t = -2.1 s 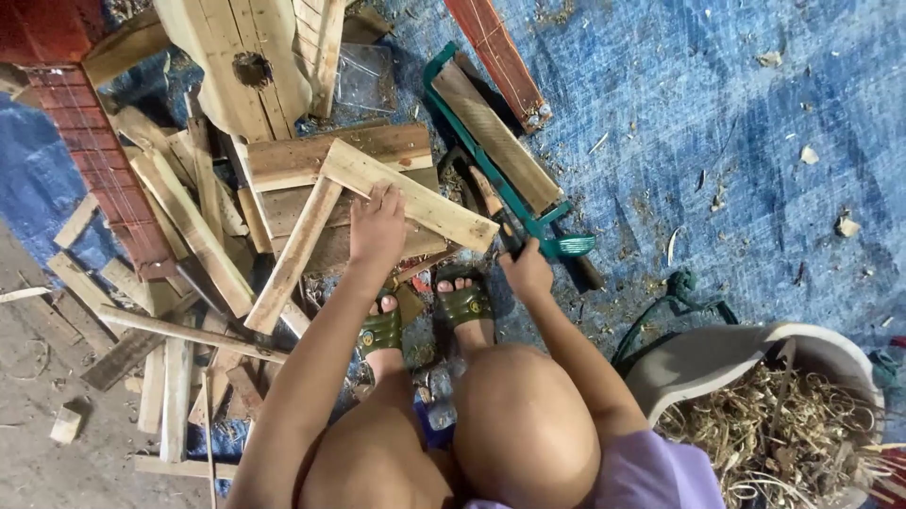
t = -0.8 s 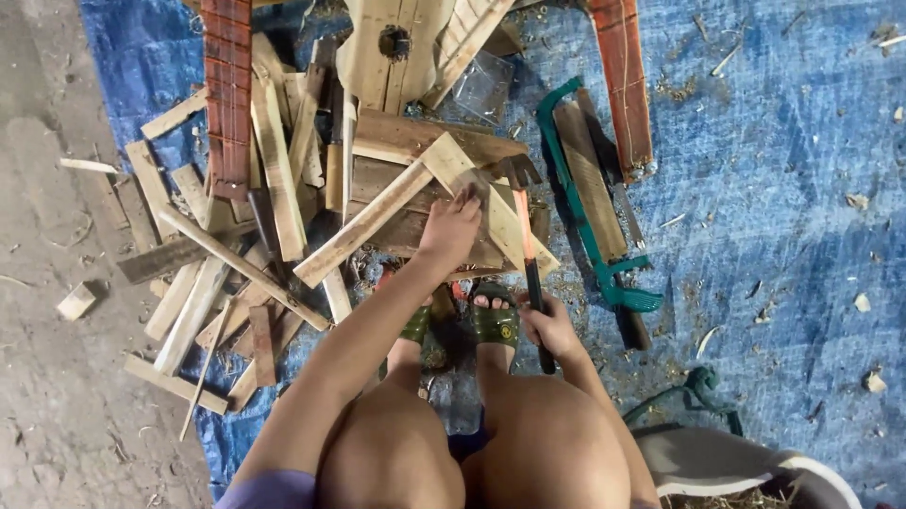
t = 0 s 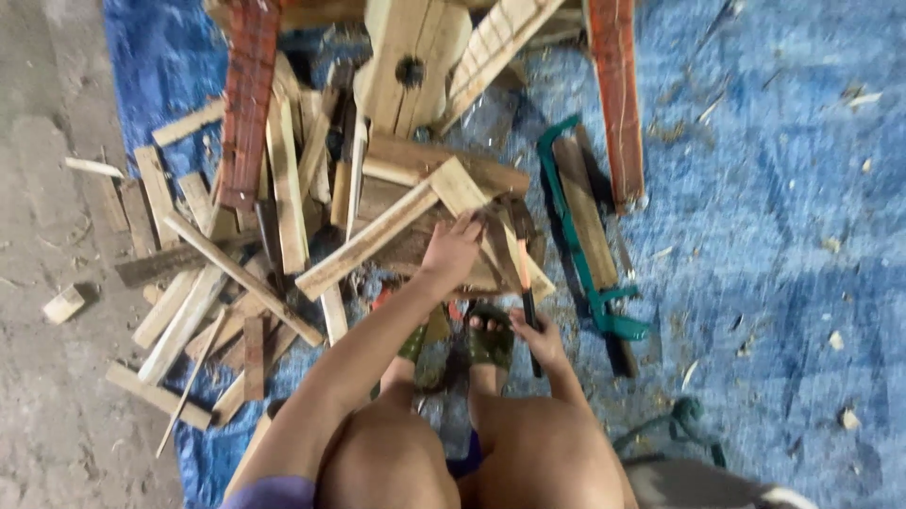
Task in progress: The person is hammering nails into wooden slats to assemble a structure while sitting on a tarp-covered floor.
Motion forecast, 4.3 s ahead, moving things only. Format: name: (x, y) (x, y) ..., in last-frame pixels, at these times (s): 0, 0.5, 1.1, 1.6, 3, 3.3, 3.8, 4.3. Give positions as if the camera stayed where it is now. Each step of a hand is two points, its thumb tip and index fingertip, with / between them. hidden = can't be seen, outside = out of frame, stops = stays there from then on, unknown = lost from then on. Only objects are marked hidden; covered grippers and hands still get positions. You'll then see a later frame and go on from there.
clear plastic bag of nails: (503, 120) (503, 120) (503, 120) (503, 120) (503, 120) (503, 120) (505, 111) (545, 111)
left hand: (468, 250)/(474, 241) (462, 255)/(475, 228) (469, 271)/(480, 248) (445, 343)/(428, 326) (378, 319)/(381, 313) (401, 314)/(414, 318) (406, 315)/(412, 314) (415, 300)/(425, 289)
right hand: (511, 319)/(513, 316) (517, 320)/(530, 319) (521, 317)/(533, 319) (525, 317)/(539, 318) (561, 266)/(564, 249) (514, 149)/(497, 129) (490, 136)/(483, 125) (543, 137)/(549, 134)

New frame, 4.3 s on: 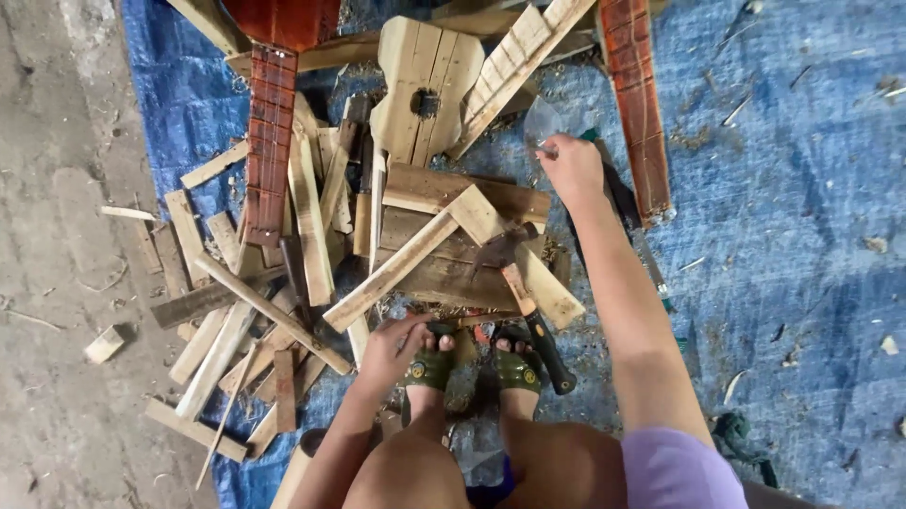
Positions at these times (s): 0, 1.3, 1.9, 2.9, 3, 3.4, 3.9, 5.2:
clear plastic bag of nails: (545, 127) (468, 237) (467, 255) (471, 283) (471, 287) (451, 287) (460, 297) (477, 310)
left hand: (420, 328)/(430, 315) (442, 248)/(439, 252) (455, 262)/(456, 250) (419, 253)/(425, 266) (409, 257)/(418, 270) (392, 268)/(424, 276) (419, 280)/(441, 266) (454, 294)/(470, 260)
right hand: (544, 153)/(550, 149) (472, 308)/(478, 301) (492, 266)/(496, 227) (512, 289)/(508, 265) (506, 292)/(498, 274) (469, 300)/(455, 265) (476, 317)/(459, 299) (476, 317)/(474, 304)

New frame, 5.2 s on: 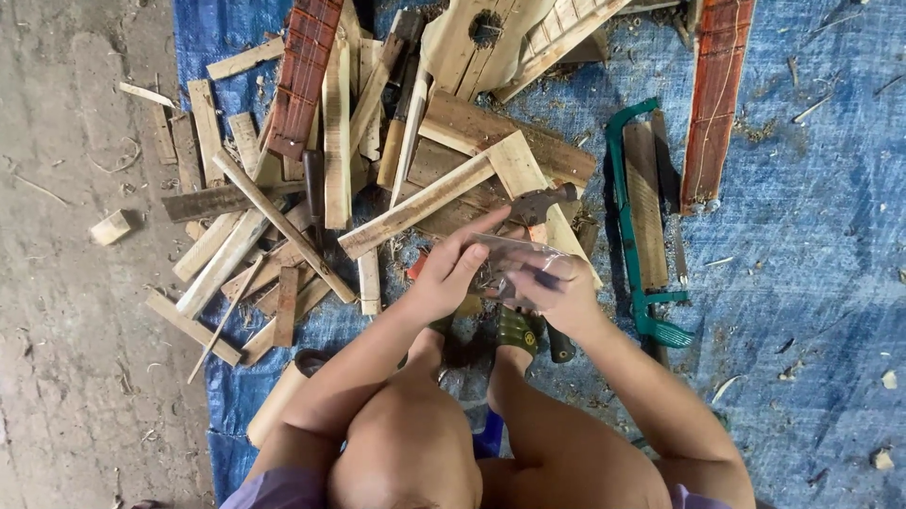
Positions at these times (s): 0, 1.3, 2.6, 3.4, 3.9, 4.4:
clear plastic bag of nails: (512, 269) (500, 265) (494, 259) (488, 240) stops
small metal nail: hidden hidden hidden (540, 239) (541, 243) (565, 238)
left hand: (491, 247)/(514, 213) (480, 244)/(506, 217) (465, 230)/(493, 222) (438, 210)/(477, 202) (441, 212)/(479, 201) (446, 211)/(484, 202)
right hand: (506, 276)/(507, 263) (506, 281)/(504, 267) (505, 266)/(502, 263) (553, 245)/(552, 238) (558, 241)/(555, 240) (582, 230)/(575, 227)

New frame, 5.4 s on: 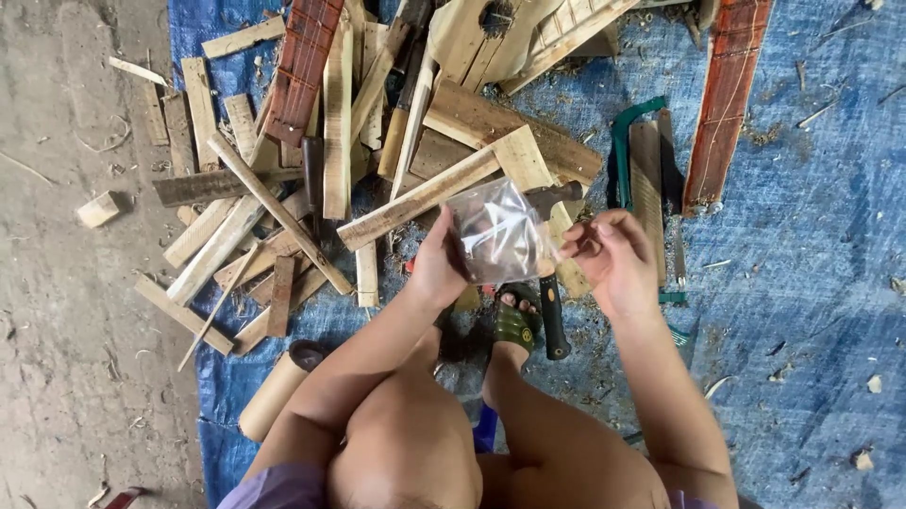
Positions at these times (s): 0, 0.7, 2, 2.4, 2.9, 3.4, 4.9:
claw hammer with orange and black handle: (546, 274) (546, 274) (546, 274) (546, 274) (546, 274) (546, 274) (548, 255)
clear plastic bag of nails: (498, 233) (511, 226) (595, 65) stops
small metal nail: (573, 245) hidden hidden hidden (506, 259) (500, 263) hidden
left hand: (444, 198)/(481, 201) (446, 209)/(494, 219) (495, 238)/(504, 222) (498, 268)/(507, 266) (499, 265)/(502, 266) (495, 270)/(496, 262) (506, 152)/(504, 150)
right hand: (605, 223)/(599, 225) (537, 247)/(535, 251) (552, 211)/(552, 183) (509, 266)/(508, 252) (517, 262)/(517, 257) (503, 276)/(503, 264) (543, 319)/(567, 302)

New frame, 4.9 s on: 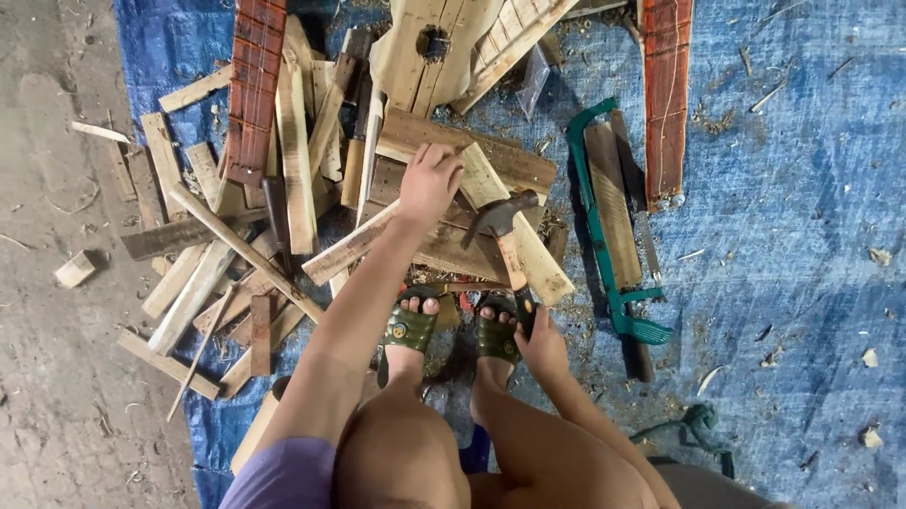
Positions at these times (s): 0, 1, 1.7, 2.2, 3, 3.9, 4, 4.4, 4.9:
claw hammer with orange and black handle: (514, 266) (494, 249) (500, 251) (501, 251) (491, 258) stops
long narrow wooden slat: (371, 233) (364, 232) (362, 232) (362, 231) (359, 232) (358, 232) (356, 232) stops
right hand: (520, 328)/(542, 310) (514, 297)/(507, 309) (520, 298)/(508, 308) (522, 299)/(509, 310) (516, 308)/(504, 321) stops

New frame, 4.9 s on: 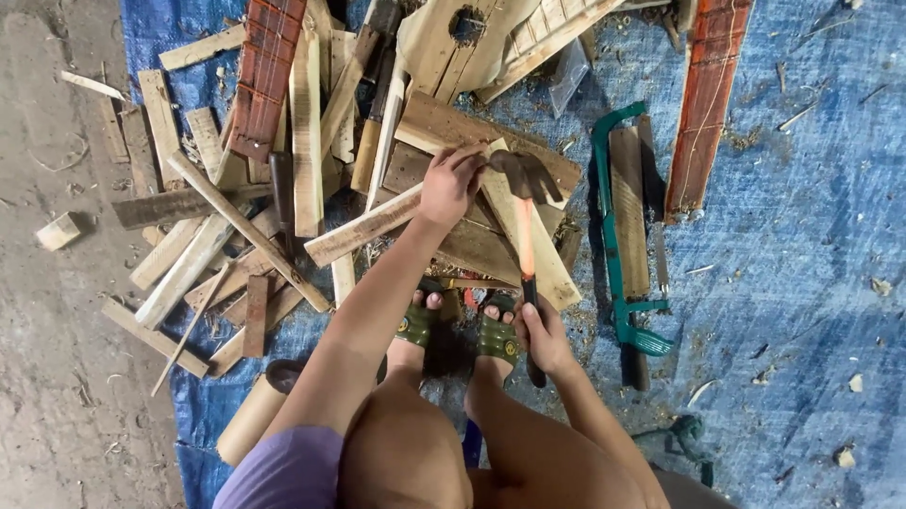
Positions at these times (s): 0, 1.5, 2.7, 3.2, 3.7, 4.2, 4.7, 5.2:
claw hammer with orange and black handle: (527, 259) (562, 257) (561, 255) (576, 252) (568, 254) (570, 258) (574, 253) (573, 261)
wide pale wooden slat: (531, 229) (531, 229) (531, 229) (526, 212) (522, 224) (526, 224) (516, 221) (511, 222)
long narrow wooden slat: (384, 218) (424, 165) stops
left hand: (487, 166)/(486, 163) (465, 227)/(457, 215) (451, 183)/(440, 163) (544, 302)/(564, 276) (493, 280)/(491, 282) (484, 276)/(454, 266) (468, 279)/(455, 279) (465, 277)/(451, 277)
right hand: (533, 303)/(516, 313) (559, 299)/(539, 305) (561, 297)/(543, 305) (573, 292)/(553, 302) (566, 296)/(549, 304) (568, 299)/(550, 306) (573, 298)/(556, 305) (576, 303)/(558, 308)

